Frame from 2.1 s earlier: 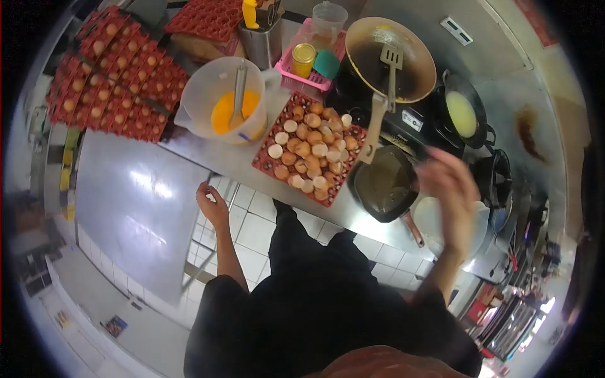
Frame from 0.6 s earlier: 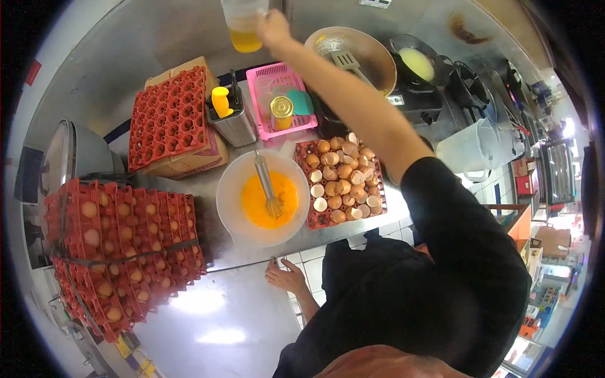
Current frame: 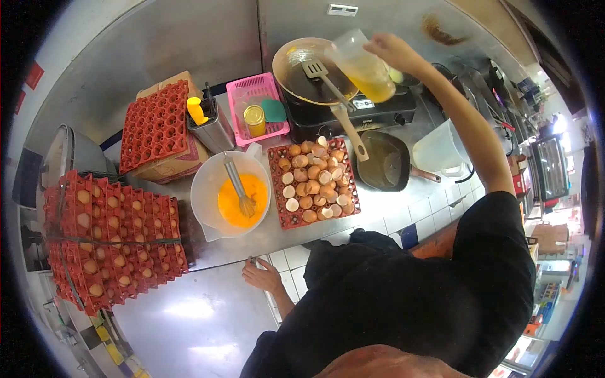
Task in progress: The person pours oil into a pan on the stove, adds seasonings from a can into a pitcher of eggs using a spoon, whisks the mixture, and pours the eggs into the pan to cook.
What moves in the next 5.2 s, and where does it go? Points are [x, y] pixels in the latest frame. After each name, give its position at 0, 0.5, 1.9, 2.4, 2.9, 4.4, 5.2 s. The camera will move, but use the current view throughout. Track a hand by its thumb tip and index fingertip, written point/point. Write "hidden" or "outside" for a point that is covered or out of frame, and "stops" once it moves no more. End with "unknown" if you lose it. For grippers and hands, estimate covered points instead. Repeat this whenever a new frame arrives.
small clear measuring cup of oil: [362, 66] [375, 84] [371, 77] [377, 76] [376, 77] [302, 24] [248, 71]
left hand: [257, 260]/[250, 260] [258, 260]/[249, 260] [331, 216]/[321, 210] [366, 144]/[359, 141] [367, 142]/[363, 141] [367, 143]/[356, 138] [364, 155]/[356, 141]
right hand: [364, 46]/[373, 48] [372, 64]/[380, 64] [378, 61]/[382, 63] [377, 58]/[380, 56] [377, 59]/[381, 59] [323, 14]/[323, 24] [244, 79]/[250, 81]

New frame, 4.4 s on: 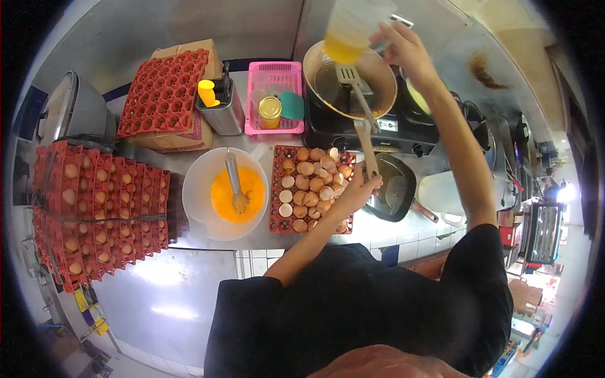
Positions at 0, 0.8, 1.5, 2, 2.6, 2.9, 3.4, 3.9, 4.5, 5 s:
small clear measuring cup of oil: [354, 28] [277, 56] [279, 61] stops
beige frying pan: [350, 81] [349, 77] [349, 79] [355, 84] [371, 109] [395, 140] [392, 165] [403, 175] [410, 183] [424, 193]
gray slotted spatula: [357, 93] [357, 93] [358, 92] [373, 103] [412, 127] [439, 148] [445, 186] [458, 202] [457, 221] [471, 226]
left hand: [380, 177]/[371, 165] [374, 184]/[370, 167] [378, 153]/[373, 154] [366, 153]/[361, 161] [365, 214]/[360, 210] [366, 244]/[362, 240] [365, 270]/[361, 263] [365, 278]/[362, 271] [373, 293]/[372, 287] [374, 297]/[374, 288]
right hand: [382, 27]/[378, 36] [270, 64]/[276, 67] [366, 109]/[379, 111] [396, 122]/[406, 125] [454, 174]/[458, 168] [480, 202]/[484, 194] [478, 239]/[483, 230] [487, 258]/[492, 250] [482, 274]/[488, 265] [493, 280]/[497, 272]

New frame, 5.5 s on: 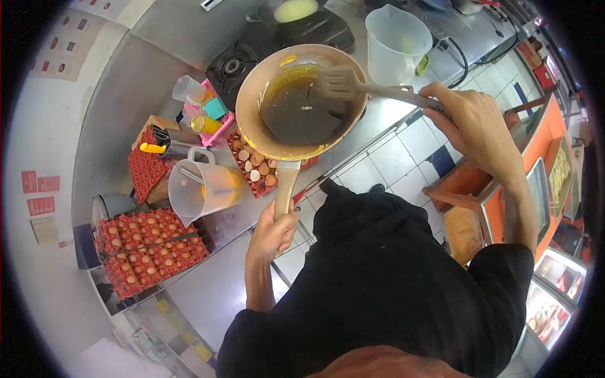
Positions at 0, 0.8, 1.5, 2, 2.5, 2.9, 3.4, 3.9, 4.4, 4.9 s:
beige frying pan: [302, 102] [312, 101] [377, 102] [490, 83] [472, 3] outside outside outside stops
gray slotted spatula: [378, 91] [375, 75] [427, 124] [516, 121] [497, 24] outside outside outside outside outside
green cloth: [422, 65] [422, 65] [422, 65] [422, 65] [422, 65] [422, 65] [422, 65] [422, 65] [408, 45] [410, 63]
left hand: [296, 216]/[292, 209] [312, 219]/[306, 213] [364, 231]/[358, 221] [476, 157]/[472, 149] [492, 54]/[487, 50] [464, 11]/[459, 9] outside outside [435, 30]/[425, 28] [437, 59]/[430, 48]
right hand: [432, 109]/[431, 95] [435, 109]/[433, 89] [490, 167]/[484, 147] [559, 161]/[556, 148] [513, 86]/[508, 86] [457, 47]/[448, 48] [448, 42]/[450, 40] stops

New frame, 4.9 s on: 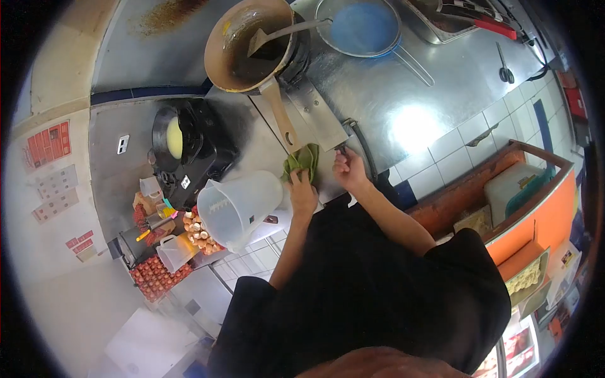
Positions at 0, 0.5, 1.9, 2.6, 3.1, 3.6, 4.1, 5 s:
green cloth: [302, 163] [285, 163] [293, 175] stops
yellow seasoning can: [165, 212] [165, 212] [165, 212] [165, 212] [165, 212] [165, 212] [165, 212] [159, 243]
round metal can lid: [161, 215] [161, 215] [161, 215] [161, 215] [161, 215] [162, 214] [172, 204] [177, 200]
left hand: [310, 186]/[305, 169] [303, 179]/[292, 162] [239, 220]/[215, 215] [212, 275]/[207, 275] [205, 256]/[208, 252] [203, 259]/[207, 255] [203, 263]/[207, 261] [183, 275]/[175, 271]
right hand: [345, 148]/[339, 153] [340, 151]/[339, 155] [338, 153]/[336, 159] [309, 203]/[312, 209] [180, 245]/[182, 244] [157, 216]/[157, 213] [171, 214]/[168, 213] [160, 258]/[157, 257]

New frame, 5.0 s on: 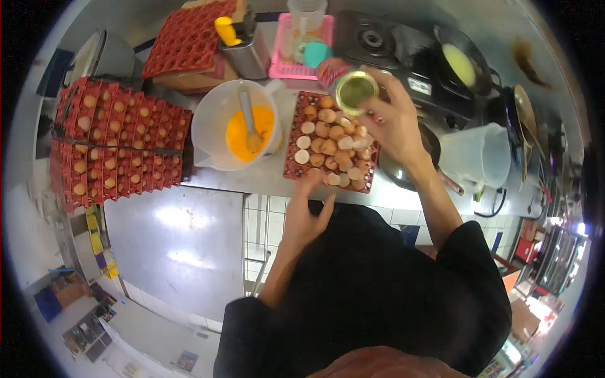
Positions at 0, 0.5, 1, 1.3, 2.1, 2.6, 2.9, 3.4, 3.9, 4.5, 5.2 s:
yellow seasoning can: [348, 87] [379, 172] [381, 187] [377, 189] [372, 197] [373, 198] [336, 185] [200, 160] [185, 156] [178, 143] [204, 149]
small plastic measuring spoon: hidden hidden hidden hidden hidden hidden hidden [217, 148] [234, 122] [161, 159] hidden
left hand: [332, 197]/[317, 175] [402, 184]/[407, 159] [399, 201]/[415, 181] [391, 205]/[406, 184] [399, 217]/[404, 191] [389, 221]/[401, 194] [339, 218]/[348, 182] [200, 188]/[172, 157] [187, 174]/[156, 151] [186, 159]/[151, 129] [189, 176]/[174, 141]
right hand: [359, 115]/[363, 106] [429, 222]/[423, 212] [426, 231]/[427, 223] [418, 236]/[415, 227] [435, 240]/[436, 236] [410, 224]/[411, 222] [369, 209]/[372, 205] [252, 133]/[258, 126] [264, 128]/[265, 124] [189, 172]/[179, 167] [214, 174]/[206, 167]

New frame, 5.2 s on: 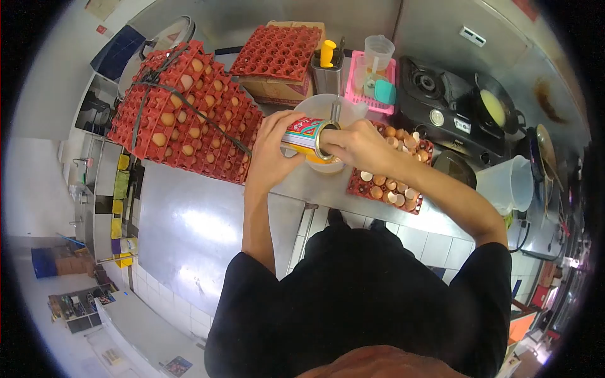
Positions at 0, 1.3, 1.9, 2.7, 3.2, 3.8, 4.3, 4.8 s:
yellow seasoning can: [308, 138] [277, 136] [311, 125] [290, 130] [286, 132] [288, 134] [266, 153] [284, 161]
small plastic measuring spoon: hidden [336, 119] [347, 132] [340, 122] [315, 138] [324, 130] [340, 125] [292, 146]
left hand: [301, 151]/[303, 116] [279, 150]/[265, 122] [290, 129]/[309, 108] [284, 146]/[282, 115] [288, 149]/[283, 113] [288, 151]/[284, 120] [283, 167]/[264, 143] [302, 178]/[279, 151]
right hand: [330, 151]/[326, 144] [367, 124]/[384, 128] [365, 140]/[374, 144] [372, 124]/[386, 133] [333, 155]/[333, 149] [352, 127]/[367, 128] [359, 134]/[363, 132] [311, 171]/[309, 145]

